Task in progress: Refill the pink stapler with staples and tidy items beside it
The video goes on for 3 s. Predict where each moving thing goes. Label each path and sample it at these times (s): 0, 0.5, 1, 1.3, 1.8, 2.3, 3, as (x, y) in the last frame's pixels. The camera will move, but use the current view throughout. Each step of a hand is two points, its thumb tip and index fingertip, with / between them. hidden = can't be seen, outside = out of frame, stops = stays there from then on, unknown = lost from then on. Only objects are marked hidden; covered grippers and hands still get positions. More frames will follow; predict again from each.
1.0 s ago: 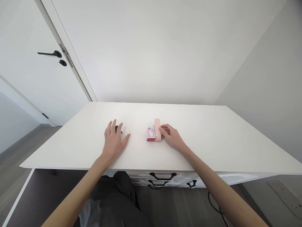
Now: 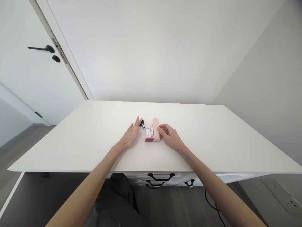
small black staple remover: (142, 124) (145, 125) (147, 125) stops
left hand: (138, 126)/(140, 116) (140, 129)/(142, 116) (140, 135)/(142, 121) (142, 136)/(146, 122) (147, 149)/(142, 123) (148, 145)/(143, 124) (148, 144)/(145, 126)

